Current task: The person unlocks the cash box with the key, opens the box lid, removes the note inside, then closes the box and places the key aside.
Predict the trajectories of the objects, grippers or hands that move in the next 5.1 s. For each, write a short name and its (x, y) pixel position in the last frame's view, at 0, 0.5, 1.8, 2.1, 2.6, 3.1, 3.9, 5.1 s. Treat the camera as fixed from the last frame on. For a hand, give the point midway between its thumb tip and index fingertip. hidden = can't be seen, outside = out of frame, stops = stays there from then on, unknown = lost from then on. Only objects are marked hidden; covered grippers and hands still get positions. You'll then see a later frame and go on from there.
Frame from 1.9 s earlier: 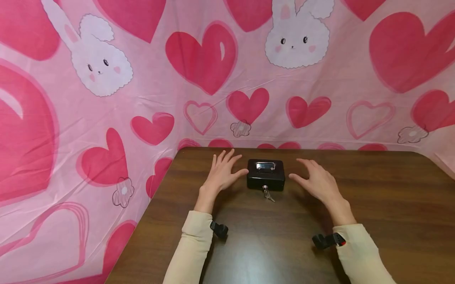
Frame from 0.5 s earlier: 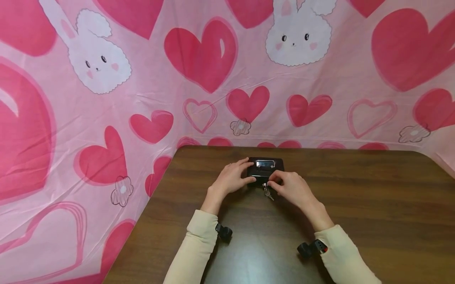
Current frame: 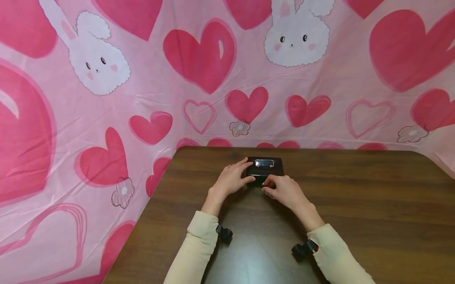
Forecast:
right hand: (264, 190) (264, 190) (266, 190) (268, 188) (280, 178) (286, 175) (284, 176) (285, 160)

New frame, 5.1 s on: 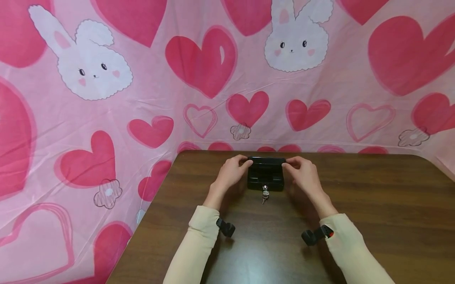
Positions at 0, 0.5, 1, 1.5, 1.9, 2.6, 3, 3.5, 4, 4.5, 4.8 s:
black plastic coin tray: (266, 177) (266, 177) (266, 177) (266, 177) (266, 177) (266, 177) (266, 177) (266, 177) (265, 175) (265, 173) (270, 168)
left hand: (250, 160) (251, 154) (253, 154) (252, 159) (248, 170) (249, 178) stops
right hand: (286, 163) (285, 154) (283, 151) (282, 158) (281, 172) (278, 178) (277, 179) (276, 178) (276, 178) (276, 176) (282, 172)

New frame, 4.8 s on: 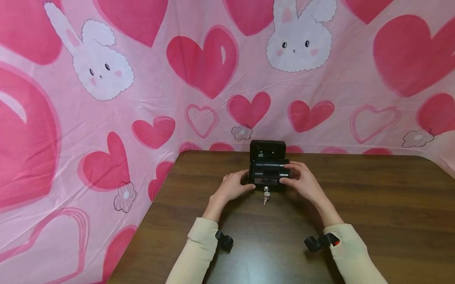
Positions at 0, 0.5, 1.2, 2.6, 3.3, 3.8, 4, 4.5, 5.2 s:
black plastic coin tray: (272, 170) (287, 166) (306, 167) (301, 170) stops
right hand: (284, 174) (299, 169) (319, 171) (315, 172) (309, 166) (295, 167) (290, 167) (281, 170) (276, 172)

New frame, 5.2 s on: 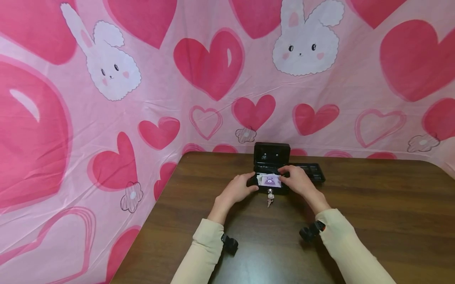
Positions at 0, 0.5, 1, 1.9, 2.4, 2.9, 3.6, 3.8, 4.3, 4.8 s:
folded purple banknote: (272, 181) (272, 180) (272, 179) (281, 174) (289, 171) (298, 174) (305, 184) (304, 188) (304, 194) (300, 197)
right hand: (280, 175) (278, 177) (279, 174) (291, 168) (300, 164) (309, 166) (313, 176) (312, 179) stops

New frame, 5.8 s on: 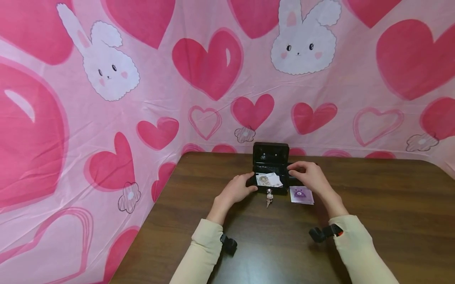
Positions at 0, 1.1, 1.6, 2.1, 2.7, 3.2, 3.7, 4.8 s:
folded white and brown banknote: (268, 180) (268, 180) (268, 180) (267, 179) (267, 177) (271, 174) (279, 172) (311, 178)
right hand: (290, 171) (278, 175) (276, 177) (275, 179) (276, 173) (282, 169) (290, 168) (322, 170)

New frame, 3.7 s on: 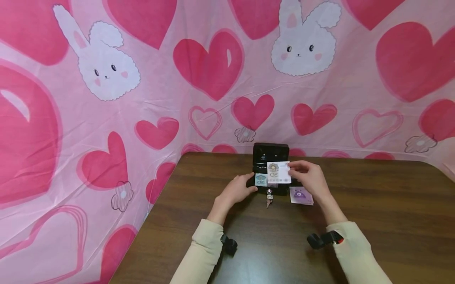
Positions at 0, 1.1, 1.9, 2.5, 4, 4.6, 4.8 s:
folded white and brown banknote: (279, 173) (310, 178) (327, 188) (327, 194) stops
right hand: (290, 169) (321, 171) (338, 180) (338, 186) (292, 174) (280, 175) (278, 176)

